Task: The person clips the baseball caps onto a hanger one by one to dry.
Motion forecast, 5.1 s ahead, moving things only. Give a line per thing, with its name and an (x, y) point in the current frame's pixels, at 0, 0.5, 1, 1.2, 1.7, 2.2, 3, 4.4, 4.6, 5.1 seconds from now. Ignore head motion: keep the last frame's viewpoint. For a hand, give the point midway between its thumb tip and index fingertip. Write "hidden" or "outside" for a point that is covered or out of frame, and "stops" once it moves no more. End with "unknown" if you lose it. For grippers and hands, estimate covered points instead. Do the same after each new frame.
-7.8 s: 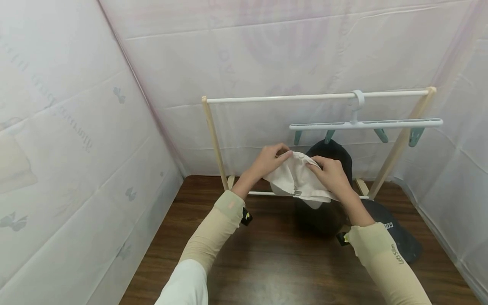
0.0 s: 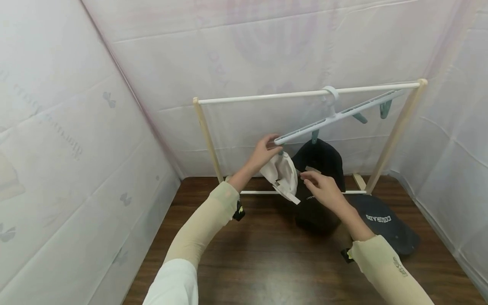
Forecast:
left hand: (274, 141) (268, 162) (271, 190) (269, 197) (270, 210) (278, 216) (300, 217) (309, 216) stops
right hand: (297, 178) (301, 187) (301, 199) (300, 203) (306, 212) (316, 218) (320, 220) stops

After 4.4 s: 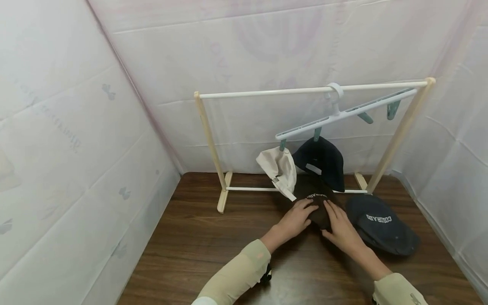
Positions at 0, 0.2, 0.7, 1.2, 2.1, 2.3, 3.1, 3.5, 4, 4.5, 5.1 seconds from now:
brown baseball cap: (316, 201) (315, 201) (313, 201) (313, 201) (312, 201) (313, 201) (316, 218) (320, 218) (326, 217) (331, 214) (336, 210)
left hand: (309, 214) (309, 214) (310, 215) (309, 214) (306, 215) (305, 214) (299, 206) (301, 203) (305, 201) (310, 197) (314, 193)
right hand: (318, 217) (321, 216) (321, 217) (321, 217) (320, 216) (320, 214) (321, 207) (324, 203) (327, 197) (331, 193) (336, 188)

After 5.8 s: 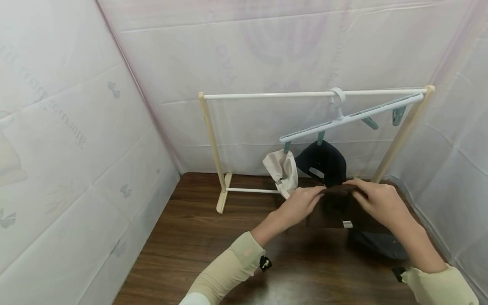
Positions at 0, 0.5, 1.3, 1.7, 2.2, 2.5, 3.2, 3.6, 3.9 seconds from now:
brown baseball cap: (341, 208) (348, 208) (365, 203) (372, 196) (383, 192) (396, 188) (398, 187) (393, 185) (393, 184)
left hand: (321, 193) (325, 194) (341, 188) (348, 183) (351, 176) (348, 169) (352, 137) (354, 130) (356, 125)
right hand: (343, 187) (349, 188) (366, 179) (375, 173) (391, 166) (409, 161) (419, 163) (412, 162) (411, 160)

